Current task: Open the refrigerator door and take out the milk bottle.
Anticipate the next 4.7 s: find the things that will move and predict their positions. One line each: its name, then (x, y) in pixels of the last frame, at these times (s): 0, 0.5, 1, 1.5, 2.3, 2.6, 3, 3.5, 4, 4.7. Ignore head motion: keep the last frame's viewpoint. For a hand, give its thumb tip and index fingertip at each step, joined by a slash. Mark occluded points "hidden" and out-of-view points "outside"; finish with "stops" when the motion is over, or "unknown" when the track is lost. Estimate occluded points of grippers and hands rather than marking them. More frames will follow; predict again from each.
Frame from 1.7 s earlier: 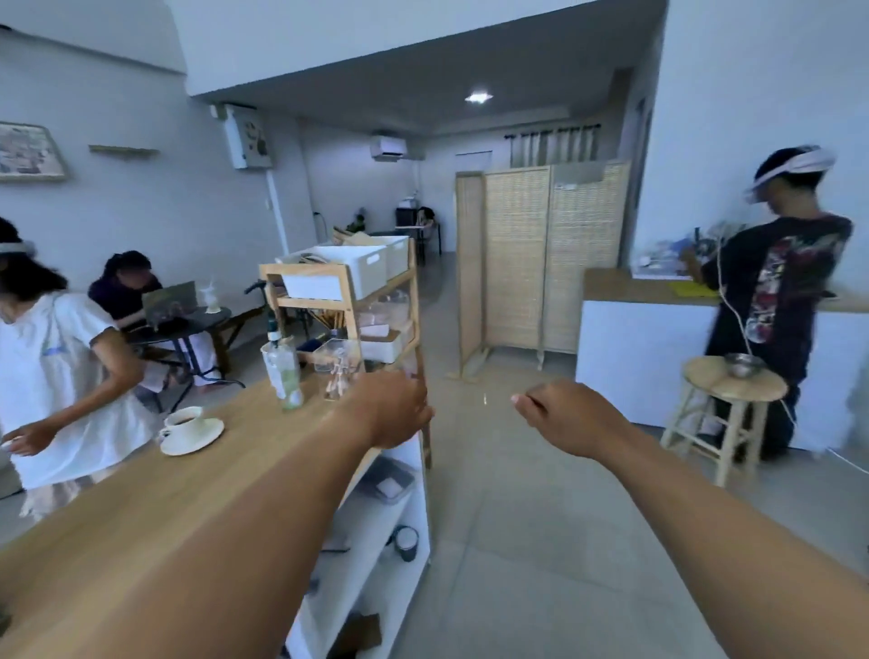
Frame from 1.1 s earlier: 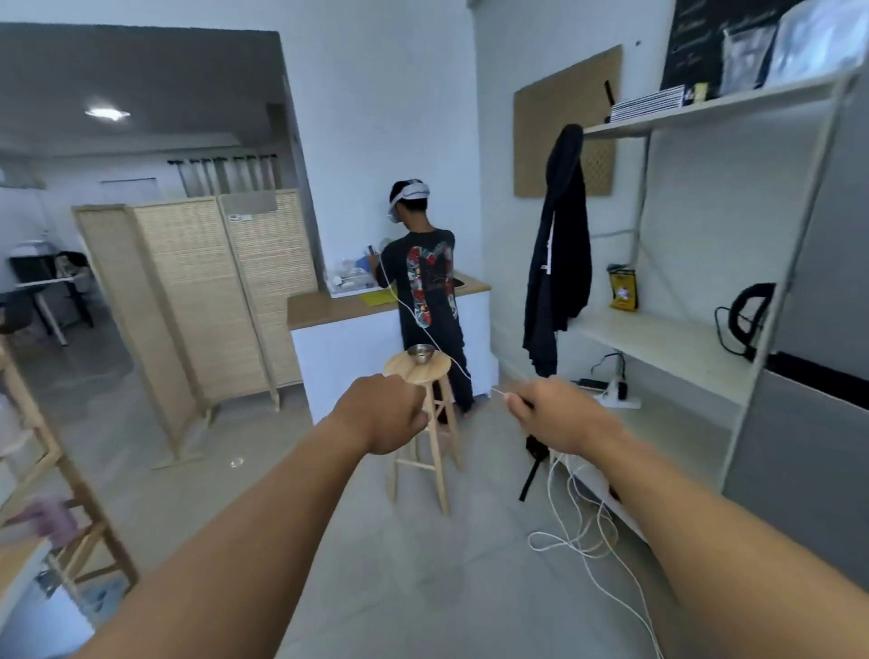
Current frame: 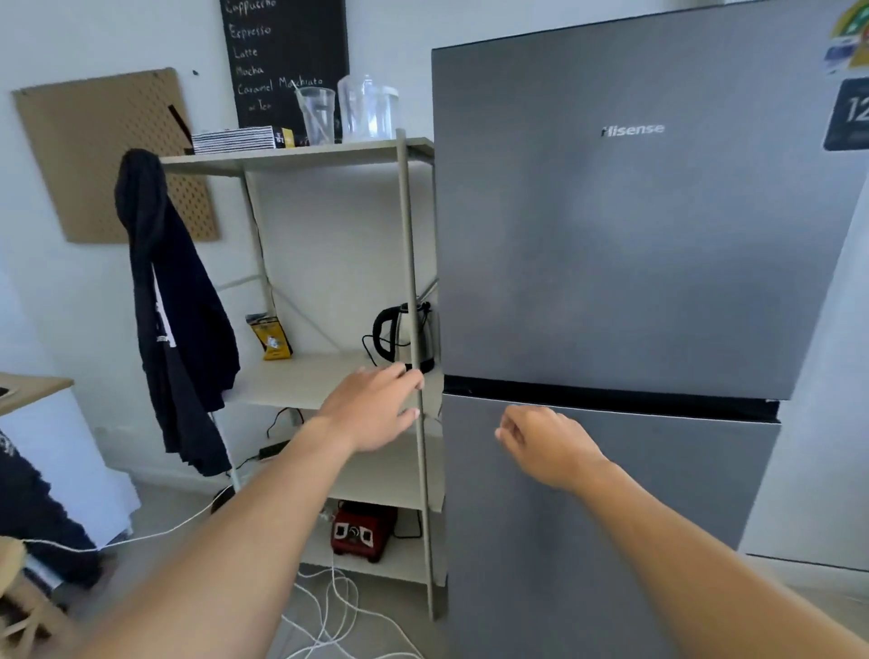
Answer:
gray lower refrigerator door: (597, 543) (597, 543) (574, 452) (542, 470) (518, 519) (532, 544) (626, 623) outside outside outside
left hand: (421, 400)/(424, 380) (482, 354)/(506, 314) (480, 356)/(521, 309) (479, 352)/(513, 305) (478, 362)/(493, 333) (492, 394)/(506, 369) (561, 488)/(592, 488) outside outside outside
right hand: (501, 427)/(509, 436) (522, 398)/(521, 382) (506, 408)/(510, 387) (508, 407)/(515, 390) (537, 466)/(535, 455) (557, 445)/(565, 467) (645, 505)/(694, 492) outside outside outside

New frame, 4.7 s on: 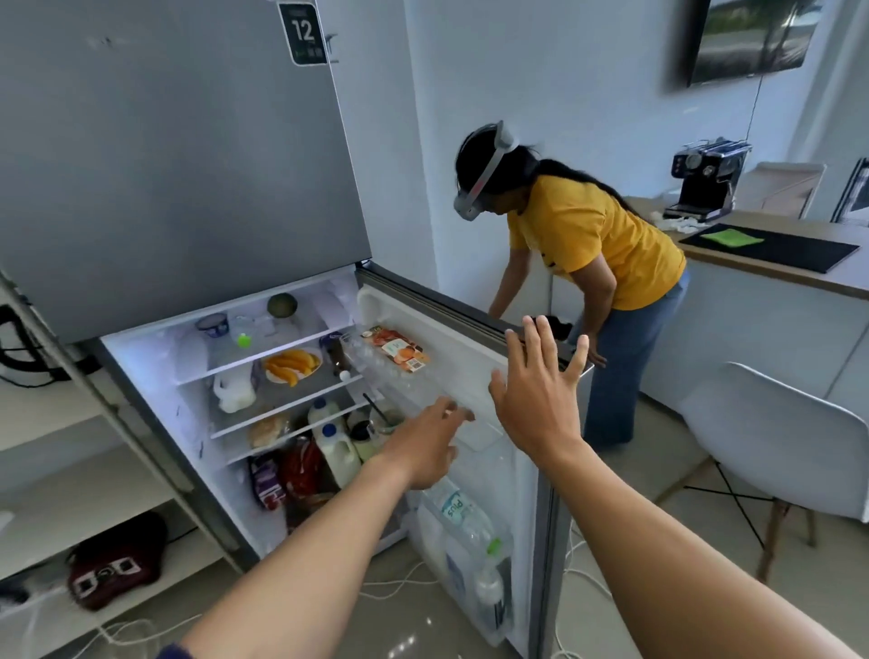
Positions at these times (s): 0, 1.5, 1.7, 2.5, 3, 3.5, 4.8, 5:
gray lower refrigerator door: (462, 455) (464, 431) (464, 431) (464, 431) (464, 431) (464, 431) (464, 431) (460, 449)
plastic milk bottle: hidden (419, 517) (419, 517) (412, 513) (339, 507) (270, 475) (342, 411) (319, 423)
blue bottle cap: hidden (428, 497) (428, 497) (412, 496) (339, 487) (262, 434) (334, 305) (310, 315)
left hand: (456, 444)/(469, 416) (400, 535)/(399, 521) (408, 542)/(404, 525) (390, 545)/(379, 522) (347, 554)/(327, 515) (282, 500)/(251, 466) (353, 396)/(309, 374) (328, 410)/(282, 393)
right hand: (498, 373)/(511, 337) (406, 528)/(424, 523) (408, 529)/(433, 522) (408, 520)/(416, 519) (347, 504)/(353, 501) (279, 453)/(287, 450) (410, 387)/(411, 333) (381, 398)/(383, 353)

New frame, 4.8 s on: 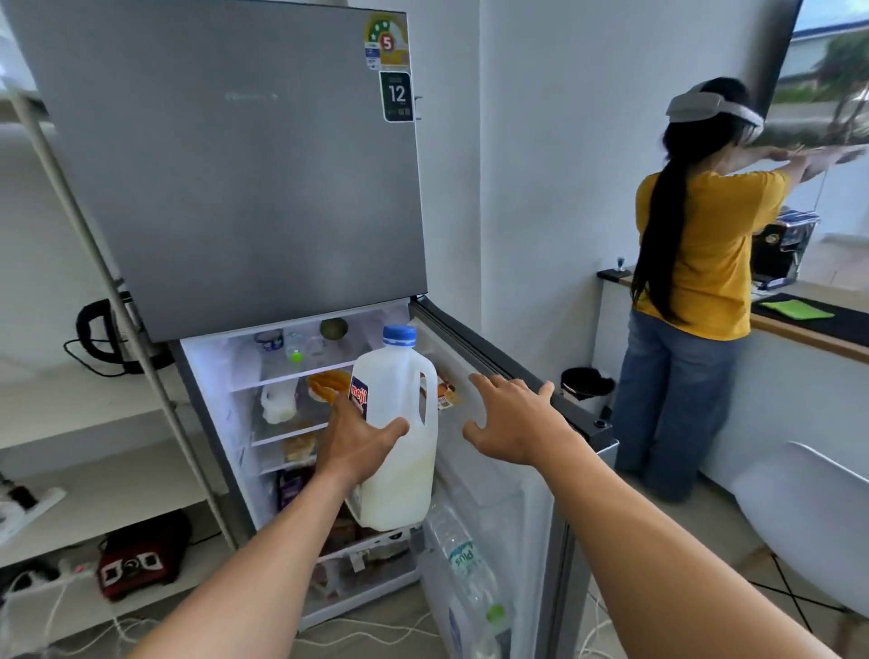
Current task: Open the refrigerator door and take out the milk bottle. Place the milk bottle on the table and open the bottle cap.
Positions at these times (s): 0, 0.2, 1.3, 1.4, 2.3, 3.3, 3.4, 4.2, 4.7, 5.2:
gray lower refrigerator door: (496, 496) (492, 493) (374, 480) (371, 468) (329, 417) (307, 413) (304, 408) (304, 408) (304, 408) hidden
plastic milk bottle: (394, 435) (372, 443) (138, 452) (119, 446) (98, 386) (115, 391) (113, 390) (80, 476) outside hidden
blue bottle cap: (399, 334) (377, 340) (127, 341) (111, 340) (88, 307) (111, 320) (107, 319) (37, 399) outside hidden
left hand: (407, 422)/(366, 395) (383, 432)/(341, 410) (143, 435)/(113, 431) (131, 430)/(83, 426) (105, 377)/(66, 376) (122, 385)/(86, 381) (118, 386)/(82, 382) (96, 463)/(31, 479) outside unknown
right hand: (463, 421)/(468, 369) (435, 427)/(440, 384) (228, 431)/(239, 438) (217, 421)/(226, 431) (169, 386)/(173, 357) (194, 371)/(194, 344) (178, 366)/(192, 348) (105, 450)/(120, 453) outside unknown

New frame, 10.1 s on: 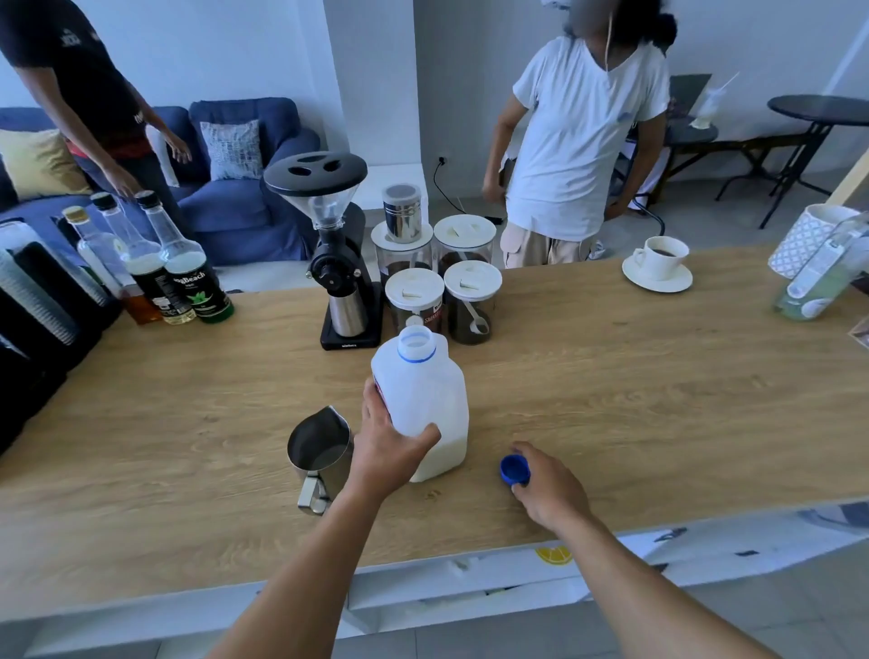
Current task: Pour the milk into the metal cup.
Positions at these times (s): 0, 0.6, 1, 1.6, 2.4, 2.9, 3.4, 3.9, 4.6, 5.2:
plastic milk bottle: (424, 405) (429, 405) (425, 408) (414, 423) (405, 411) (411, 408) (415, 402) stops
metal cup with handle: (323, 457) (323, 457) (323, 457) (325, 448) (322, 419) stops
left hand: (437, 430)/(387, 372) (445, 430)/(361, 375) (314, 458)/(278, 446) (307, 475)/(324, 496) (298, 438)/(313, 460) (298, 436)/(314, 451) stops
right hand: (515, 481)/(515, 442) (479, 361)/(473, 375) (450, 366)/(455, 411) (388, 354)/(435, 385) (349, 380)/(398, 384) (343, 384)/(392, 384) (340, 386)/(392, 383) (339, 385)/(388, 380) (337, 385)/(386, 379) (336, 385)/(380, 378)

